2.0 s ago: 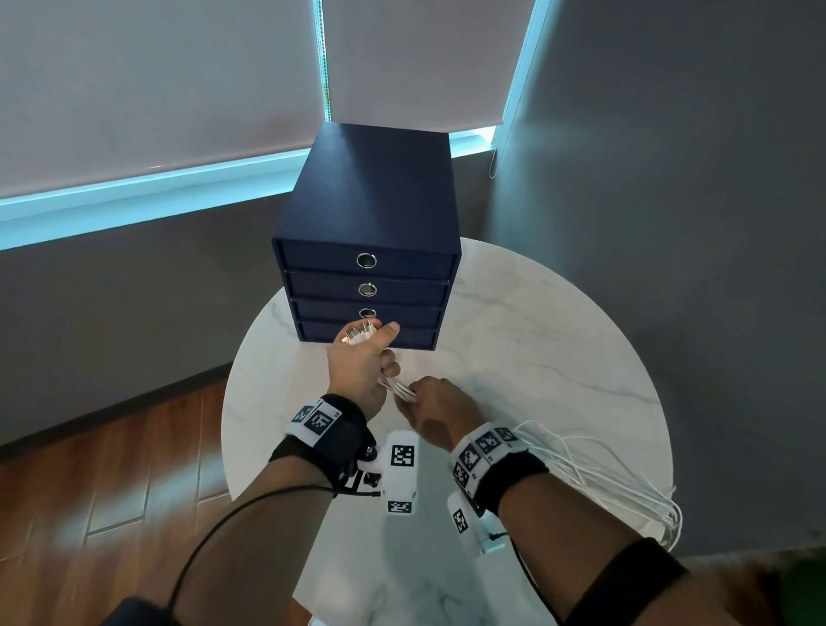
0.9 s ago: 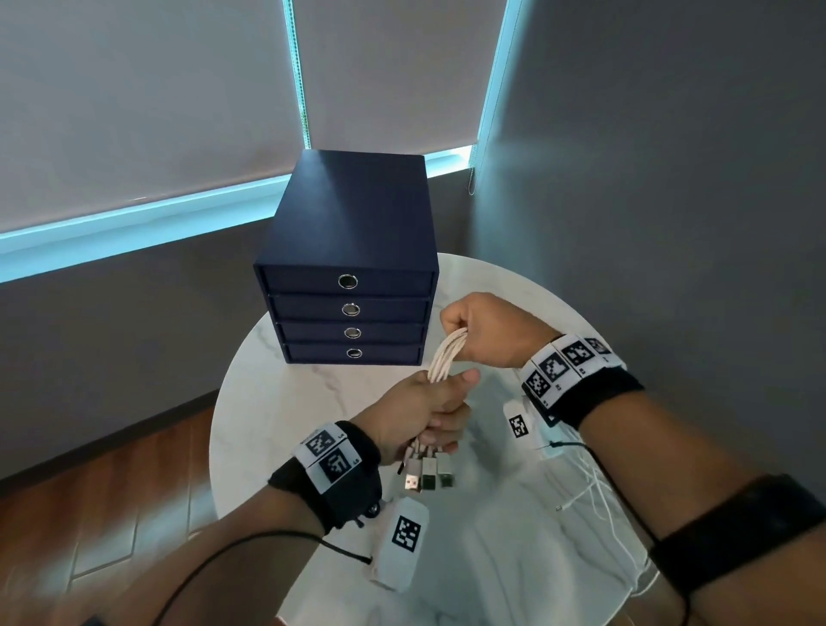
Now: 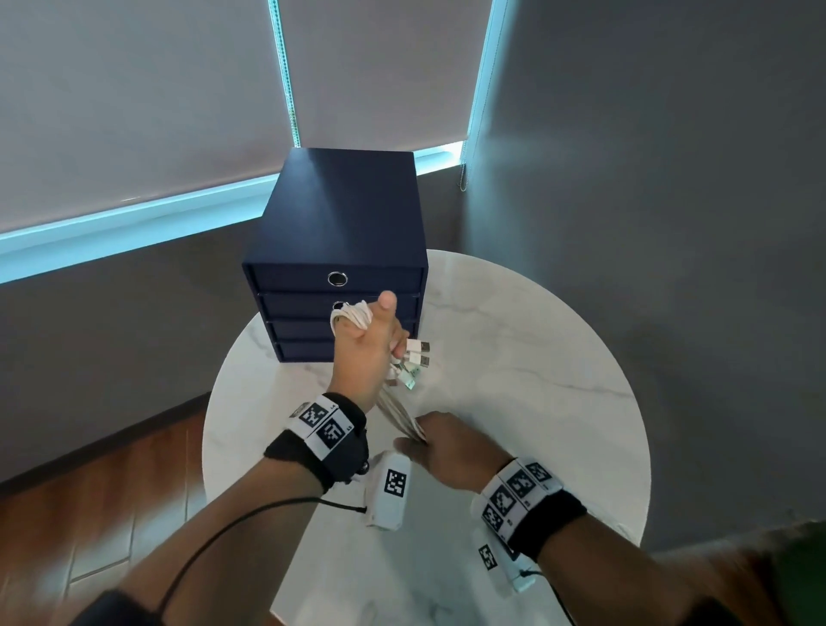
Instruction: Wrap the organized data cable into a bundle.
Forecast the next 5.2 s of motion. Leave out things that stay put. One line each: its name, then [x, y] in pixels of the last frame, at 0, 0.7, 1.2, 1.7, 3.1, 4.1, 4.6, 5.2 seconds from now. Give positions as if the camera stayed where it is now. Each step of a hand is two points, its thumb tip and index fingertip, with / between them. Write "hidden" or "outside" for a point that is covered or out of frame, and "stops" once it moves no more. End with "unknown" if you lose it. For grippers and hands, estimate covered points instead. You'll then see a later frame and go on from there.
bunch of white data cables: [391, 374] [382, 349] [430, 386] [433, 373] [447, 344] [399, 331] [403, 344] [421, 363]
left hand: [387, 290]/[383, 345] [420, 336]/[409, 374] [465, 372]/[431, 428] [456, 404]/[422, 405] [432, 306]/[402, 343] [414, 298]/[408, 318] [442, 366]/[411, 360] [444, 466]/[416, 389]
right hand: [394, 440]/[426, 455] [397, 461]/[421, 472] [456, 420]/[469, 407] [455, 366]/[431, 351] [437, 362]/[430, 370] [385, 415]/[396, 430] [399, 444]/[401, 452] [427, 435]/[434, 448]

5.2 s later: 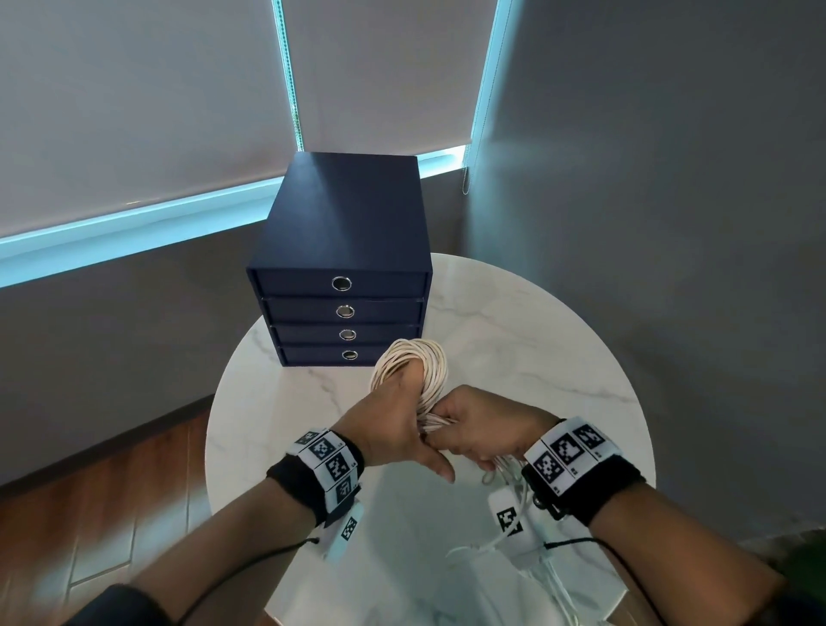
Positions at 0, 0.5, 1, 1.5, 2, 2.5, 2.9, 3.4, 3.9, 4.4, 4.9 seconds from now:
bunch of white data cables: [426, 369] [435, 386] [455, 359] [442, 351] [416, 348] [412, 346] [420, 347] [422, 360] [423, 379] [417, 376] [425, 378]
left hand: [449, 473]/[421, 395] [439, 416]/[436, 405] [460, 355]/[424, 387] [439, 332]/[420, 367] [447, 332]/[438, 346] [451, 351]/[428, 353] [466, 365]/[441, 358] [469, 390]/[434, 364] [451, 495]/[426, 389] [425, 426]/[417, 397] [447, 401]/[441, 398]
right hand: [432, 441]/[439, 455] [467, 357]/[481, 354] [456, 333]/[457, 356] [440, 376]/[437, 379] [409, 432]/[411, 437] [409, 430]/[421, 432] [411, 432]/[407, 432] [429, 431]/[412, 439] [436, 450]/[432, 454] [432, 446]/[426, 446] [463, 341]/[463, 342]

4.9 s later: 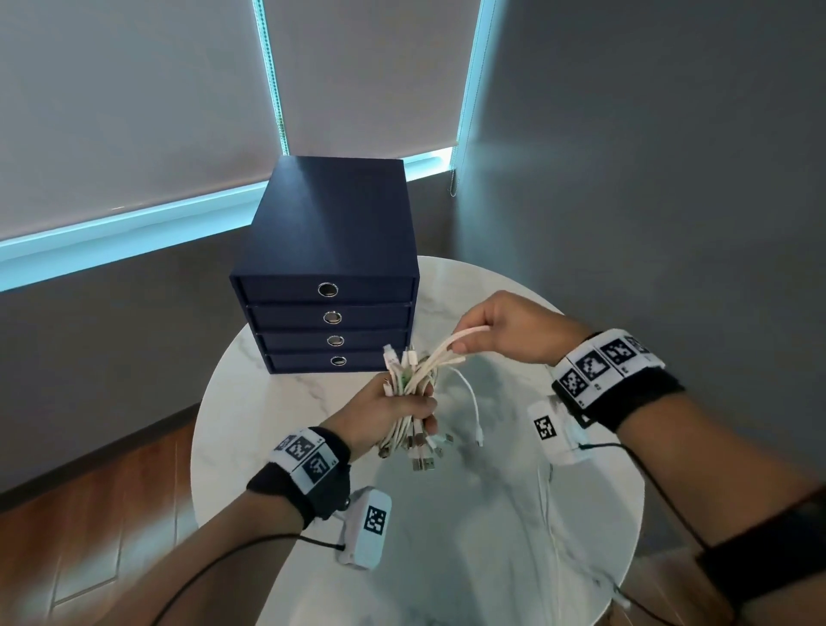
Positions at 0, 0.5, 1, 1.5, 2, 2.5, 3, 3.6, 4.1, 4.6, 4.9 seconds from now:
bunch of white data cables: [413, 385] [420, 365] [373, 349] [393, 362] [405, 393] [399, 376] [390, 353] [369, 343] [384, 374] [406, 393] [403, 383]
left hand: [436, 407]/[430, 404] [423, 346]/[425, 345] [380, 322]/[379, 341] [420, 357]/[420, 366] [437, 389]/[426, 395] [408, 370]/[404, 368] [397, 329]/[386, 353] [378, 339]/[385, 351] [401, 342]/[391, 377] [425, 398]/[409, 407] [415, 385]/[408, 388]
right hand: [451, 346]/[451, 348] [443, 355]/[424, 356] [410, 414]/[412, 436] [426, 391]/[436, 405] [402, 362]/[410, 361] [410, 319]/[412, 346] [399, 362]/[394, 364] [396, 414]/[388, 432] [401, 392]/[415, 399] [399, 331]/[400, 333] [410, 325]/[400, 364]

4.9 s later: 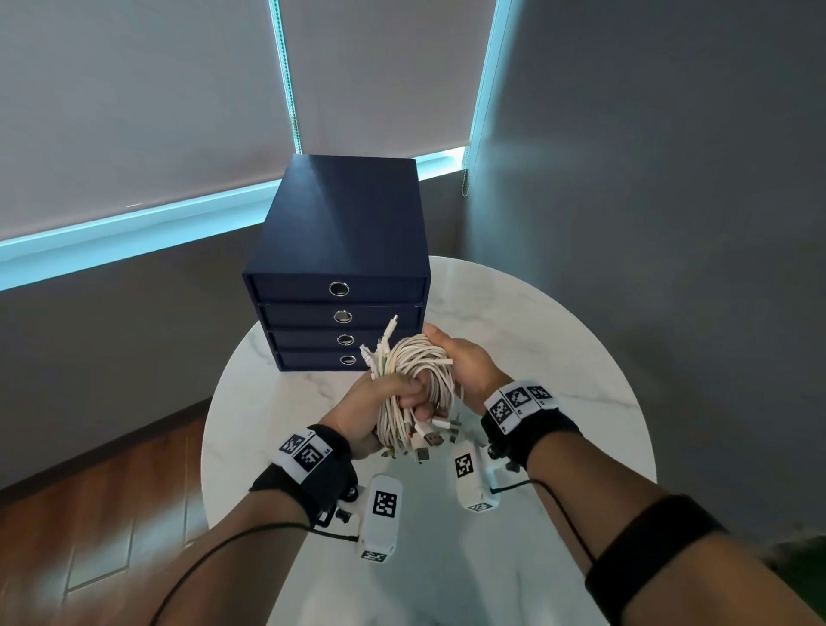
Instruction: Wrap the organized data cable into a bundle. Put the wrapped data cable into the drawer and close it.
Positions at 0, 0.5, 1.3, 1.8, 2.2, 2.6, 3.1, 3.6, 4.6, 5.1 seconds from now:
bunch of white data cables: [413, 385] [405, 384] [404, 386] [397, 383] [367, 392] [313, 400] [255, 409] [263, 406] [349, 385] [332, 377]
navy drawer with ring pull: [347, 360] [347, 360] [347, 360] [347, 360] [347, 360] [347, 360] [338, 359] [339, 380] [340, 436] [340, 436]
left hand: [425, 387]/[418, 389] [413, 370]/[414, 365] [407, 383]/[409, 371] [406, 373]/[400, 376] [355, 395]/[354, 396] [296, 402]/[295, 406] [244, 413]/[243, 406] [253, 406]/[253, 401] [331, 387]/[326, 393] [316, 380]/[304, 384]
right hand: [421, 326]/[409, 364] [414, 335]/[403, 367] [399, 369]/[401, 366] [400, 365]/[397, 376] [362, 376]/[367, 388] [324, 376]/[314, 404] [344, 372]/[346, 361] [347, 400]/[343, 381] [361, 398]/[348, 410] [318, 399]/[335, 365]

